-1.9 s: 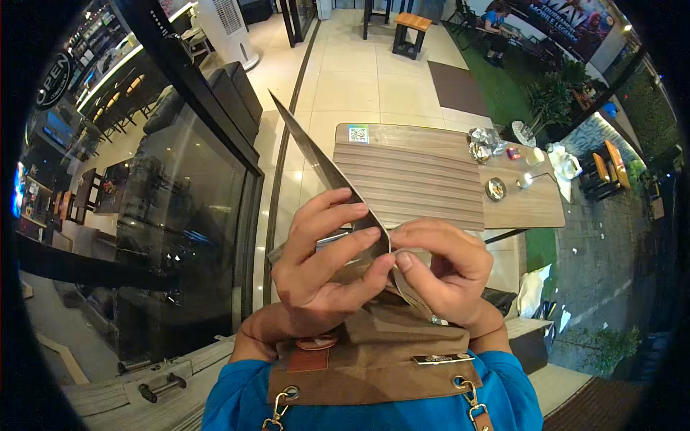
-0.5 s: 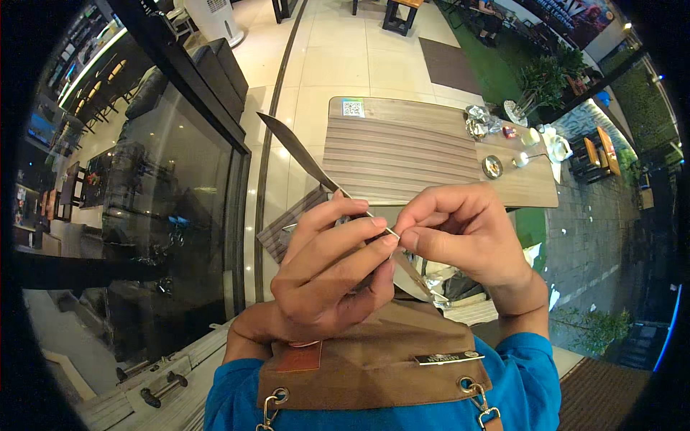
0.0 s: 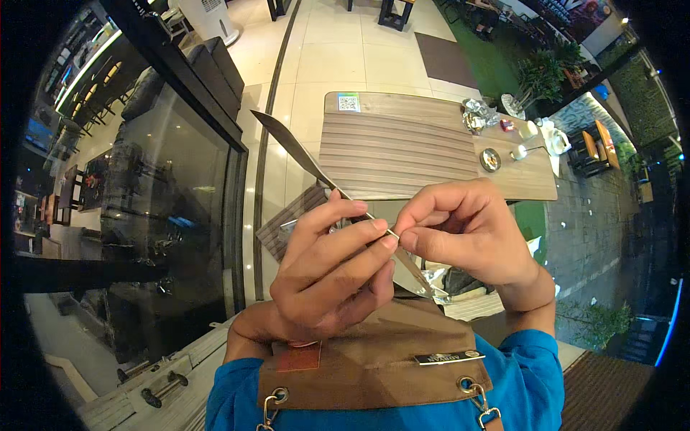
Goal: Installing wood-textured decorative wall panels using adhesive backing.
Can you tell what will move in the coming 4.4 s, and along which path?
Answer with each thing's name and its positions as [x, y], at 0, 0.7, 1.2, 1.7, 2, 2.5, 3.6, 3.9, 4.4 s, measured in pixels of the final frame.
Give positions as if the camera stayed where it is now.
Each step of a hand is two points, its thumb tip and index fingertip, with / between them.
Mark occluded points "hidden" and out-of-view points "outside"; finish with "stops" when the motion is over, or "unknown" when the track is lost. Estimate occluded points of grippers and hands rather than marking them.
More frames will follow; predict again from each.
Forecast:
brown wood-textured slatted wall panel: [319, 176] [321, 180] [319, 178] [312, 173] [312, 171] [312, 167] [304, 154] stops
left hand: [377, 261]/[394, 242] [378, 265]/[396, 247] [376, 265]/[391, 247] [373, 262]/[385, 244] [370, 262]/[386, 244] [373, 261]/[370, 241] [353, 243]/[349, 229] [352, 239]/[351, 224] [357, 239]/[356, 226]
right hand: [411, 240]/[401, 238] [414, 246]/[404, 243] [410, 245]/[400, 243] [403, 241]/[396, 239] [401, 239]/[396, 241] [397, 243]/[393, 244] [372, 233]/[368, 235] [372, 227]/[369, 227] [378, 228]/[376, 228]

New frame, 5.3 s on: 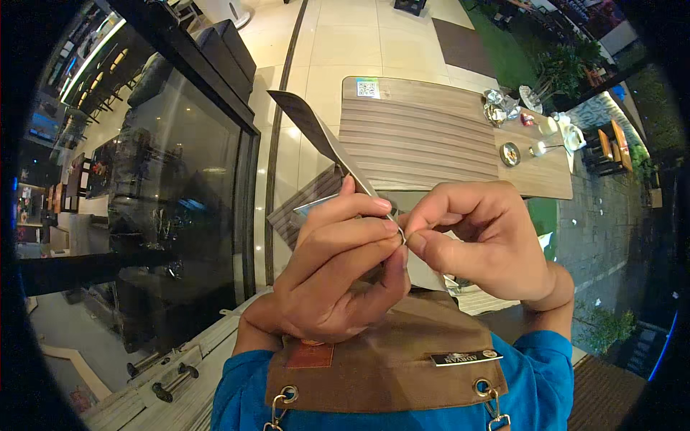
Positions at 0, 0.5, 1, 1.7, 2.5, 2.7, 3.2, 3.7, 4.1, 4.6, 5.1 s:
brown wood-textured slatted wall panel: [334, 154] [336, 155] [338, 158] [342, 162] [340, 152] [340, 149] [342, 149] [343, 151] [346, 151] stops
left hand: [397, 254]/[399, 241] [398, 254]/[403, 241] [404, 256]/[406, 249] [406, 260]/[409, 251] [398, 254]/[400, 242] [397, 252]/[400, 240] [403, 253]/[406, 241] [407, 253]/[409, 244] [407, 253]/[410, 243] [407, 256]/[411, 245] [412, 256]/[412, 243]
right hand: [420, 246]/[412, 244] [424, 248]/[417, 242] [428, 252]/[422, 248] [425, 252]/[421, 253] [417, 250]/[417, 249] [417, 248]/[413, 247] [423, 248]/[417, 247] [421, 249]/[418, 246] [424, 250]/[422, 249] stops

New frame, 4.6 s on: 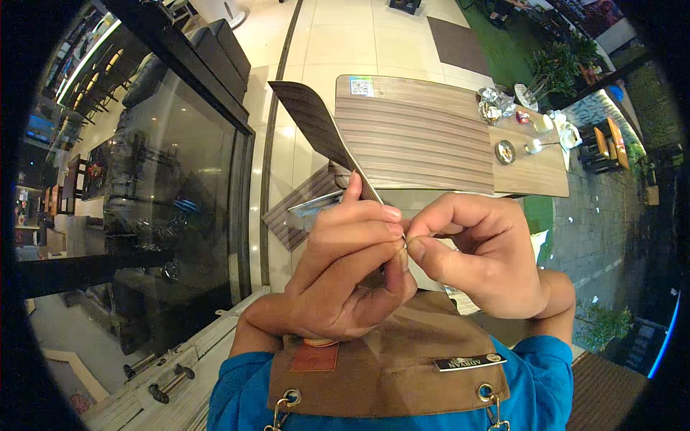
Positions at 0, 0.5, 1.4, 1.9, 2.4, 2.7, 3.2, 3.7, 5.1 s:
left hand: [398, 255]/[401, 244] [402, 255]/[402, 241] [401, 264]/[405, 253] [407, 267]/[410, 257] [409, 267]/[405, 252] [402, 265]/[396, 249] [398, 260]/[394, 246] [398, 257]/[399, 246] [391, 261]/[387, 245]
right hand: [418, 248]/[414, 247] [416, 249]/[415, 248] [416, 254]/[413, 251] [421, 257]/[420, 258] [417, 255]/[416, 252] [413, 256]/[413, 253] [412, 254]/[406, 247] [415, 255]/[410, 249] [402, 254]/[402, 246]

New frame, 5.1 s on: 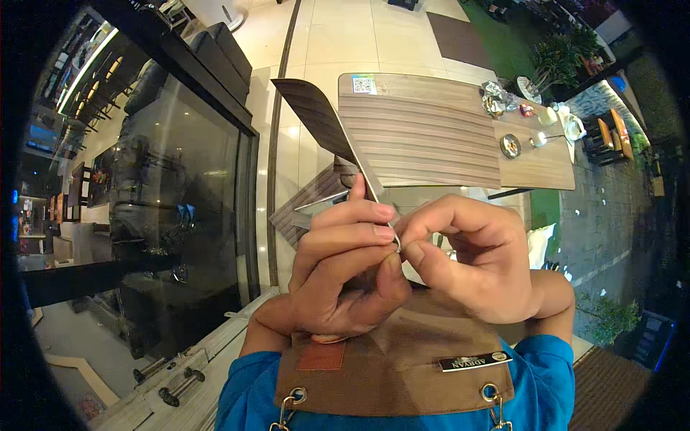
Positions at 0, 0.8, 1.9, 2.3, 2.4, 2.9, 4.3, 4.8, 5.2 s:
brown wood-textured slatted wall panel: [336, 145] [336, 141] [334, 142] [339, 144] [340, 145] [341, 147] [349, 237] [273, 187] [282, 306]
silver foil backing sheet: hidden hidden hidden hidden hidden hidden [337, 193] [283, 143] [297, 181]
left hand: [398, 262]/[394, 246] [404, 255]/[395, 242] [402, 260]/[395, 247] [407, 271]/[397, 255] [409, 273]/[398, 256] [405, 268]/[396, 257] [273, 244]/[286, 242] [164, 236]/[161, 222] [220, 400]/[220, 391]
right hand: [410, 255]/[410, 246] [412, 248]/[414, 241] [413, 258]/[409, 249] [412, 262]/[411, 252] [412, 261]/[413, 253] [415, 257]/[417, 252] [374, 169]/[372, 172] [306, 118]/[311, 93] [335, 103]/[327, 90]

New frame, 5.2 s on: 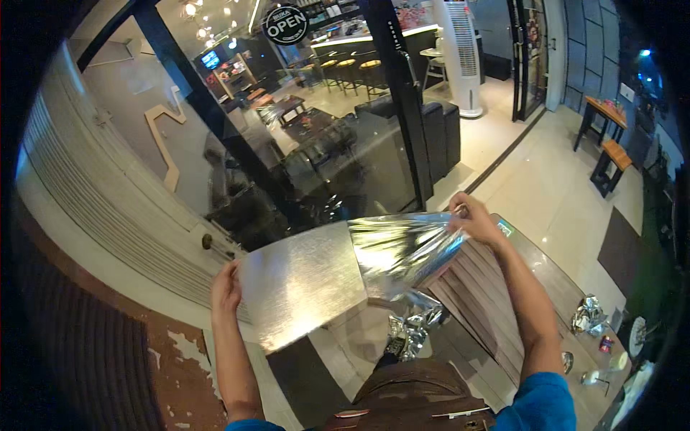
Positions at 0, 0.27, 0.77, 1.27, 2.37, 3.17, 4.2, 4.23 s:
brown wood-textured slatted wall panel: [318, 280] [316, 315] [263, 367] [189, 376] [190, 368] [173, 404] [214, 392] [214, 394]
silver foil backing sheet: [401, 248] [452, 222] [447, 158] [370, 316] [325, 369] hidden hidden hidden
left hand: [236, 263]/[242, 263] [189, 335]/[193, 337] [173, 367]/[173, 363] [155, 382]/[153, 385] outside [175, 428]/[166, 426] outside outside
right hand: [453, 220]/[455, 208] [523, 148]/[524, 148] [398, 164]/[399, 146] [307, 291]/[316, 297] [157, 308]/[139, 310] [164, 318]/[141, 298] [186, 311]/[184, 307] [185, 310]/[183, 307]

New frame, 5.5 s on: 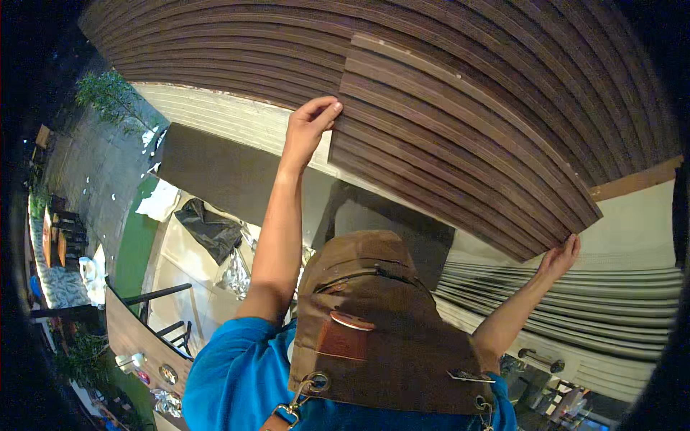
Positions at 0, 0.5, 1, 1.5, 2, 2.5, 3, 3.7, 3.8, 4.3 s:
brown wood-textured slatted wall panel: [453, 151] [448, 141] [450, 137] [449, 137] [449, 138] [448, 138] [458, 144] [463, 144] stops
left hand: [340, 106]/[339, 101] [338, 97]/[338, 95] [340, 98]/[340, 95] [342, 94]/[342, 92] [342, 93]/[341, 92] [341, 92]/[341, 91] [331, 91]/[334, 89] [318, 88]/[320, 85] [317, 88]/[318, 85] [311, 86]/[311, 79]
right hand: [574, 235]/[575, 234] [563, 221]/[567, 219] [564, 216]/[567, 213] [567, 217]/[569, 216] [565, 220]/[567, 219] [568, 221]/[569, 219] [562, 214]/[564, 212] [559, 204]/[560, 203] stops

